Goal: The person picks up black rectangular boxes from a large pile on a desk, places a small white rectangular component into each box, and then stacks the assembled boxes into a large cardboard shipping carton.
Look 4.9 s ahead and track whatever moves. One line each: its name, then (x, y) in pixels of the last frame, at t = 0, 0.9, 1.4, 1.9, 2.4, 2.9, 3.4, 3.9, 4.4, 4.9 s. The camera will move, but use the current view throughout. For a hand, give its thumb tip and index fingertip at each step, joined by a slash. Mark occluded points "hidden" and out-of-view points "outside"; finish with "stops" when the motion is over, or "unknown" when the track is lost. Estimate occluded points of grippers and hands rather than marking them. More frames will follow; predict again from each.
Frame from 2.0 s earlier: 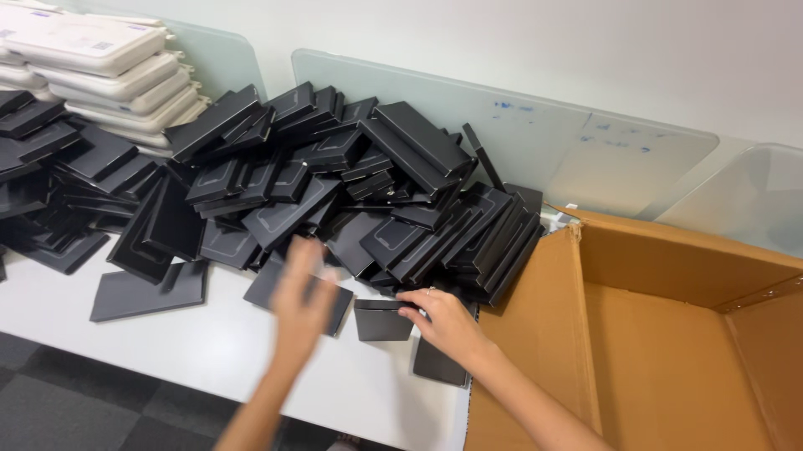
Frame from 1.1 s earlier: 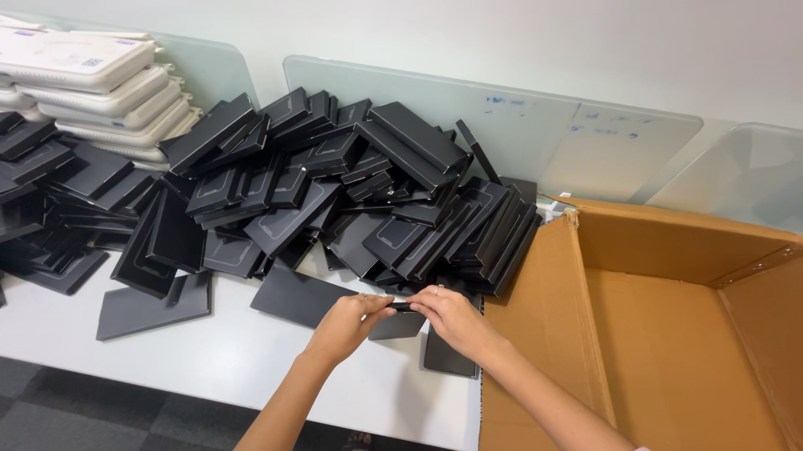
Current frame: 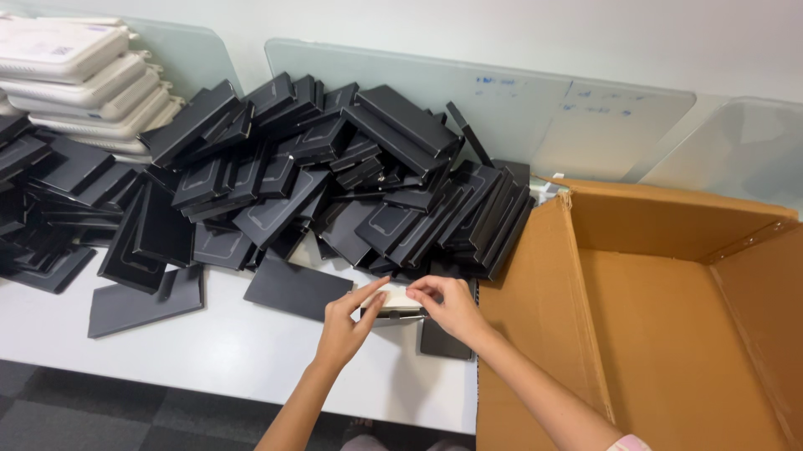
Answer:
slim black box: (393, 308) (393, 298) (385, 301) (396, 293) (400, 285) (397, 281) (396, 279) (368, 268) (348, 254) (347, 252)
left hand: (383, 297)/(385, 278) (376, 305)/(382, 276) (355, 300)/(375, 283) (363, 291)/(381, 277) (368, 280)/(387, 269) (367, 281)/(385, 268) (371, 270)/(381, 263) (355, 273)/(354, 257) (331, 260)/(327, 225) (332, 254)/(333, 226)
right hand: (411, 293)/(411, 293) (413, 303)/(415, 293) (409, 309)/(411, 298) (432, 297)/(432, 292) (432, 301)/(423, 295) (426, 293)/(406, 291) (421, 294)/(410, 285) (381, 278)/(383, 273) (345, 282)/(362, 249) (343, 278)/(361, 248)

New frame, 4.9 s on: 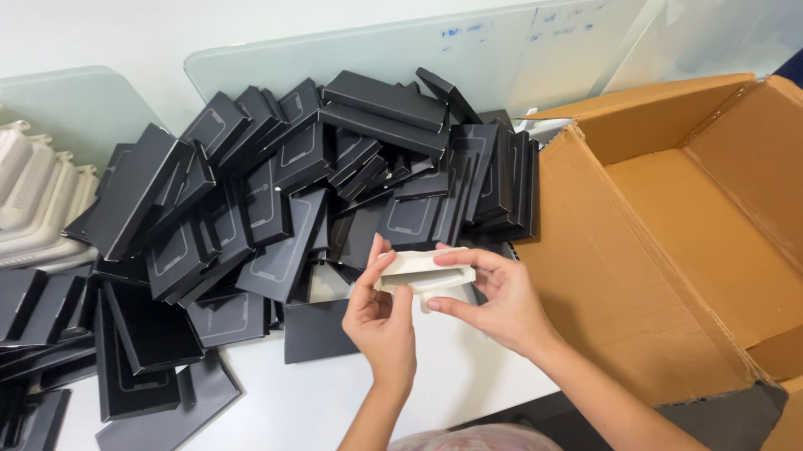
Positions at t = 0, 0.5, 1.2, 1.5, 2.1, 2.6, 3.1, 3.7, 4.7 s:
slim black box: (424, 276) (441, 283) (462, 294) (460, 296) (445, 296) (450, 298) stops
left hand: (404, 284)/(395, 253) (389, 301)/(408, 269) (426, 307)/(444, 285) (434, 308)/(443, 289) (416, 295)/(413, 283) (427, 282)/(434, 281) (430, 294)/(436, 283) (434, 301)/(439, 289) (434, 308)/(443, 290)
right hand: (436, 306)/(439, 265) (457, 306)/(456, 273) (471, 300)/(472, 282) (468, 299)/(471, 286) (487, 274)/(477, 268) (484, 278)/(477, 270) (482, 289)/(475, 279) (480, 292)/(472, 282) (462, 331)/(477, 275)

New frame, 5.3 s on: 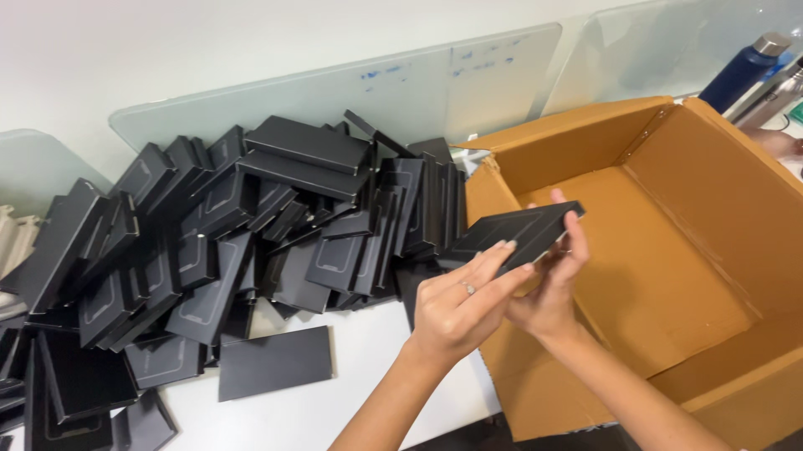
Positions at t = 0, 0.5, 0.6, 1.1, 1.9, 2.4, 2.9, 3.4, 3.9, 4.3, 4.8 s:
slim black box: (512, 237) (640, 211) (628, 215) (544, 192) (515, 178) (535, 179) stops
slim black box: (275, 363) (275, 363) (275, 363) (275, 363) (275, 363) (275, 363) (275, 363) (299, 357) (316, 360) (338, 341) (350, 352)
left hand: (508, 275)/(522, 259) (532, 216)/(491, 181) (532, 217)/(487, 179) (511, 209)/(480, 171) (516, 197)/(484, 169) (455, 280)/(444, 267) (269, 378)/(250, 377) (237, 368)/(236, 374) (263, 382)/(264, 376) (279, 364)/(282, 356) (297, 353)/(267, 335)
right hand: (484, 273)/(570, 220) (609, 231)/(716, 194) (602, 236)/(691, 192) (523, 209)/(572, 161) (511, 207)/(533, 144) (519, 229)/(520, 193) (404, 343)/(386, 311) (355, 371)/(361, 337) (367, 354)/(377, 337) (395, 341)/(395, 329) (376, 335)/(368, 318)

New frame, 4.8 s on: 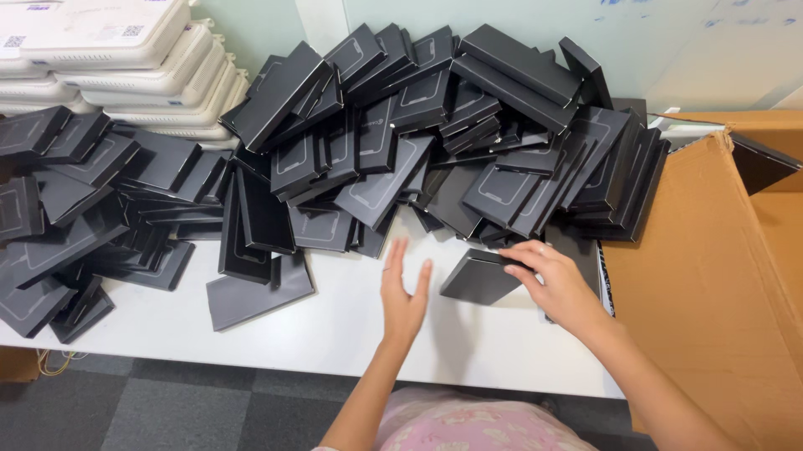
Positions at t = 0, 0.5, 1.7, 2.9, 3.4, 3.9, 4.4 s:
left hand: (429, 263)/(405, 238) (465, 272)/(463, 257) (464, 265)/(462, 259) (467, 269)/(460, 241) (464, 272)/(463, 243) (450, 268)/(456, 250) (445, 259)/(453, 244)
right hand: (511, 271)/(506, 252) (486, 271)/(476, 254) (489, 266)/(479, 257) (488, 261)/(493, 248) (505, 273)/(491, 248) (516, 270)/(499, 245) (523, 272)/(499, 270)

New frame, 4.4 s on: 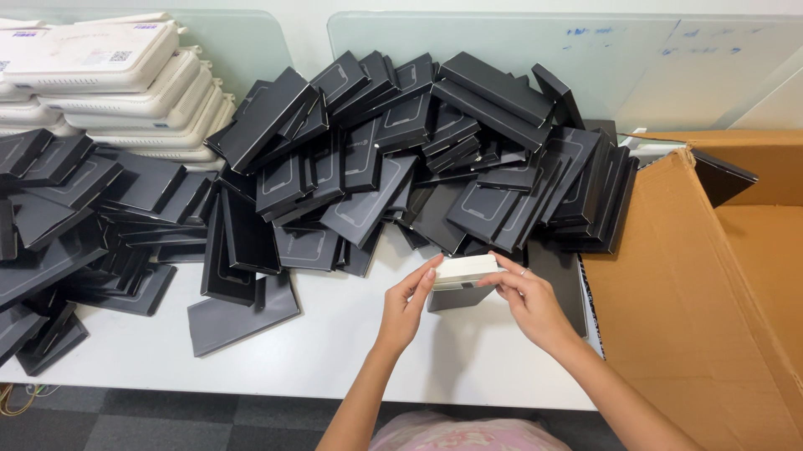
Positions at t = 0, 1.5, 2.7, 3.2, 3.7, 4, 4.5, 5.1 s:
slim black box: (463, 282) (462, 284) (465, 288) (465, 297) (462, 299) (464, 298) (488, 286) outside
left hand: (431, 272)/(439, 257) (426, 279)/(438, 258) (460, 289)/(436, 247) (449, 281)/(452, 276) (448, 286)/(451, 279) (449, 294)/(451, 283) (479, 297)/(484, 284) (758, 293)/(763, 234)
right hand: (507, 284)/(485, 283) (515, 267)/(505, 244) (494, 281)/(491, 269) (500, 285)/(493, 278) (494, 285)/(489, 283) (497, 293)/(489, 286) (480, 327)/(519, 266) (703, 268)/outside

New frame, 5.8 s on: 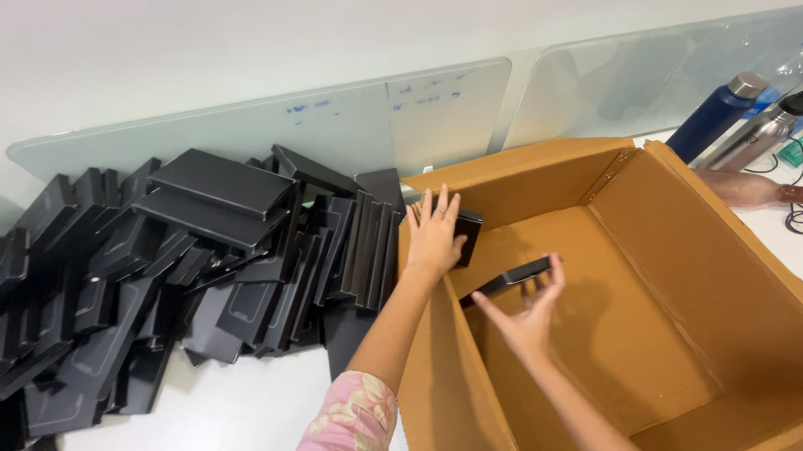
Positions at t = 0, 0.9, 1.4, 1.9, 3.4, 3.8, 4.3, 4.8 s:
slim black box: (467, 236) (458, 192) (453, 190) (455, 206) stops
slim black box: (508, 282) (462, 223) (456, 226) (461, 238) stops
slim black box: (349, 346) (349, 346) (349, 346) (349, 346) (350, 367) (318, 409) (276, 401) (250, 408)
left hand: (460, 241)/(453, 192) (465, 206)/(441, 181) (463, 229)/(435, 176) (399, 270)/(397, 254) (311, 349)/(322, 350) (301, 369)/(320, 362) (275, 412)/(278, 381) (248, 409)/(247, 385)
right hand: (478, 298)/(553, 255) (438, 249)/(490, 194) (447, 260)/(496, 206) (439, 305)/(444, 266) (346, 398)/(346, 368) (316, 394)/(318, 364) (302, 397)/(299, 374) (267, 404)/(265, 389)

